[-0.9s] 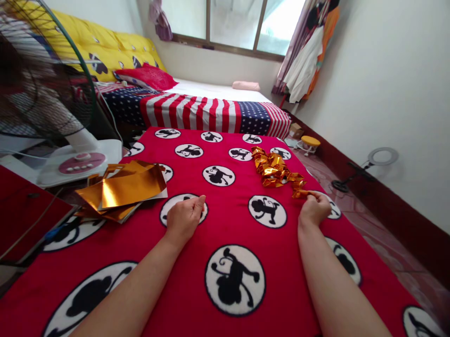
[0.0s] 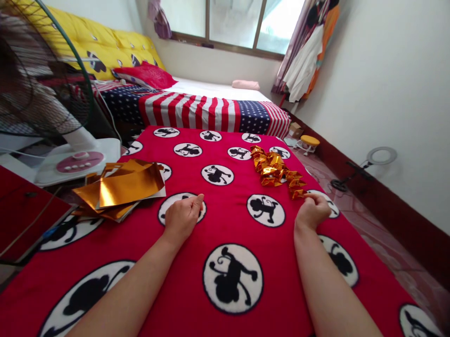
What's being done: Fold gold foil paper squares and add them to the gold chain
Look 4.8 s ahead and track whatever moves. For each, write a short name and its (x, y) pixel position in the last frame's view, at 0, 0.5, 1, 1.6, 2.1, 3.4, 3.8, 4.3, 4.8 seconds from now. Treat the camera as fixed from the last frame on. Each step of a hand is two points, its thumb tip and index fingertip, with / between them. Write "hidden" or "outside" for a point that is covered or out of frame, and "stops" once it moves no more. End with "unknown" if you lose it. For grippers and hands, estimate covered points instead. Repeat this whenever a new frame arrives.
gold foil paper square with white back: (129, 186) (129, 186) (131, 184) (202, 191) (211, 204) (219, 197) (216, 197) (217, 200) (218, 205)
left hand: (202, 195)/(200, 211) (201, 194)/(200, 208) (167, 188)/(140, 174) (200, 191)/(198, 184) (212, 203)/(207, 194) (214, 207)/(215, 205) (213, 206)/(210, 212) (212, 205)/(208, 197) (210, 207)/(205, 190)
right hand: (308, 200)/(304, 193) (299, 198)/(294, 189) (229, 204)/(225, 201) (230, 202)/(235, 186) (226, 209)/(218, 205) (224, 207)/(224, 203) (225, 203)/(223, 208) (226, 203)/(228, 204) (226, 204)/(233, 191)

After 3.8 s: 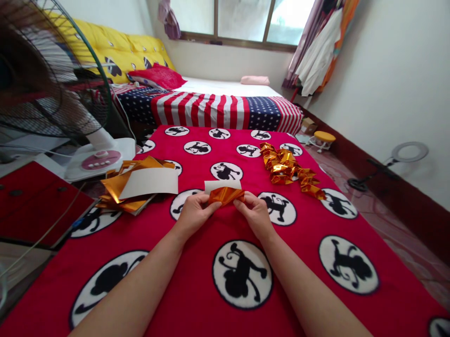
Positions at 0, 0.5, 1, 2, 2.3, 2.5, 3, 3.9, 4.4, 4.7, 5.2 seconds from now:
gold foil paper square with white back: (225, 194) (226, 196) (227, 202) (228, 203) (227, 203) (227, 203) (227, 203) (227, 203) (227, 203) (227, 203) (227, 207)
left hand: (222, 203)/(219, 208) (221, 202)/(217, 194) (219, 203)/(214, 187) (216, 197)/(215, 204) (216, 196)/(214, 205) (216, 195)/(213, 205) (216, 195)/(213, 206) (216, 195)/(214, 205) (216, 195)/(214, 204) (216, 194)/(214, 204) (216, 198)/(209, 211)
right hand: (234, 200)/(232, 205) (235, 200)/(237, 201) (235, 201)/(242, 189) (240, 195)/(244, 204) (240, 195)/(245, 207) (240, 195)/(246, 207) (240, 195)/(244, 206) (241, 195)/(244, 207) (240, 196)/(243, 207) (240, 196)/(242, 206) (239, 198)/(243, 210)

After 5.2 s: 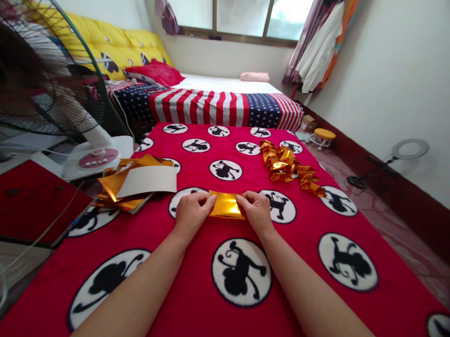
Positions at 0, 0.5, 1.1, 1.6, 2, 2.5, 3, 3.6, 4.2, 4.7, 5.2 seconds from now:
gold foil paper square with white back: (226, 205) (225, 207) (224, 208) (225, 208) (225, 208) (230, 206) (232, 205) (223, 209) (215, 207) (230, 209) (234, 206)
left hand: (215, 196)/(208, 209) (214, 200)/(209, 209) (214, 201)/(210, 197) (223, 210)/(220, 205) (218, 215)/(220, 206) unknown
right hand: (238, 196)/(242, 208) (237, 199)/(239, 204) (236, 199)/(240, 200) (236, 200)/(233, 201) (236, 203)/(233, 202) (191, 204)/(209, 179) (193, 212)/(214, 182) (220, 233)/(229, 199) (226, 229)/(224, 205) (226, 228)/(229, 200) (197, 231)/(211, 195)

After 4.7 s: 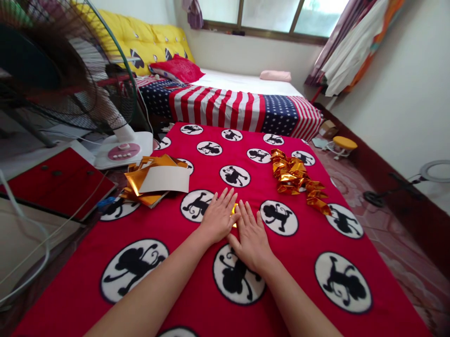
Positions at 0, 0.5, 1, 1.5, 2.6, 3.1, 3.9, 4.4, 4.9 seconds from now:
gold foil paper square with white back: (234, 214) (238, 213) (228, 214) (220, 209) (229, 201) (229, 205) stops
left hand: (240, 214)/(238, 195) (223, 212)/(228, 197) (225, 212)/(228, 196) (246, 222)/(253, 204) (219, 204)/(219, 192) (219, 207)/(222, 198) stops
right hand: (229, 231)/(234, 206) (204, 232)/(219, 201) (219, 228)/(233, 204) (233, 227)/(238, 205) (246, 205)/(250, 184) (245, 204)/(247, 190) stops

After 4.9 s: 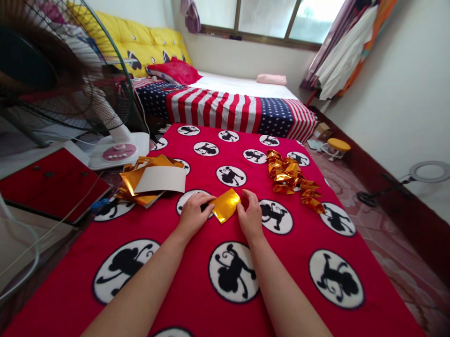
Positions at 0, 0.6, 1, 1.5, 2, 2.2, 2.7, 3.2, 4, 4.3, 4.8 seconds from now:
right hand: (241, 204)/(241, 191) (240, 203)/(240, 191) (240, 203)/(240, 190) (240, 203)/(240, 191) (239, 202)/(239, 190) (239, 202)/(239, 190) (239, 201)/(239, 190) (239, 201)/(240, 190) (239, 202)/(239, 190) (238, 200)/(232, 196) (236, 199)/(230, 196)

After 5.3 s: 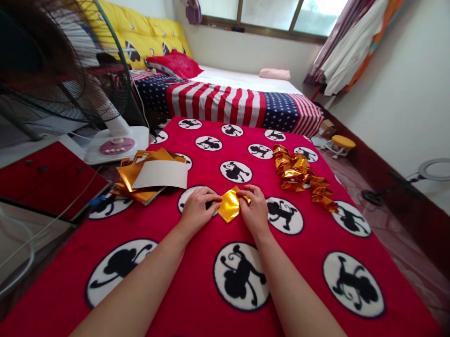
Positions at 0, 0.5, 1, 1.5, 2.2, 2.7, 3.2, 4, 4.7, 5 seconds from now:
gold foil paper square with white back: (230, 203) (233, 202) (234, 203) (235, 200) (231, 201) (232, 202) (237, 193) (225, 204) stops
left hand: (219, 203)/(224, 201) (219, 203)/(223, 201) (225, 206)/(230, 205) (225, 211)/(228, 212) (232, 220)/(231, 211) (227, 214)/(225, 191) (232, 210)/(223, 184) (215, 201)/(221, 199) (215, 207)/(225, 199) (215, 208)/(223, 206)
right hand: (243, 197)/(236, 194) (248, 200)/(253, 188) (249, 199)/(251, 190) (207, 218)/(222, 184) (240, 199)/(246, 180) (244, 200)/(246, 188) (250, 193)/(253, 195) (245, 202)/(237, 205) (243, 212)/(231, 203) (242, 211)/(229, 205)

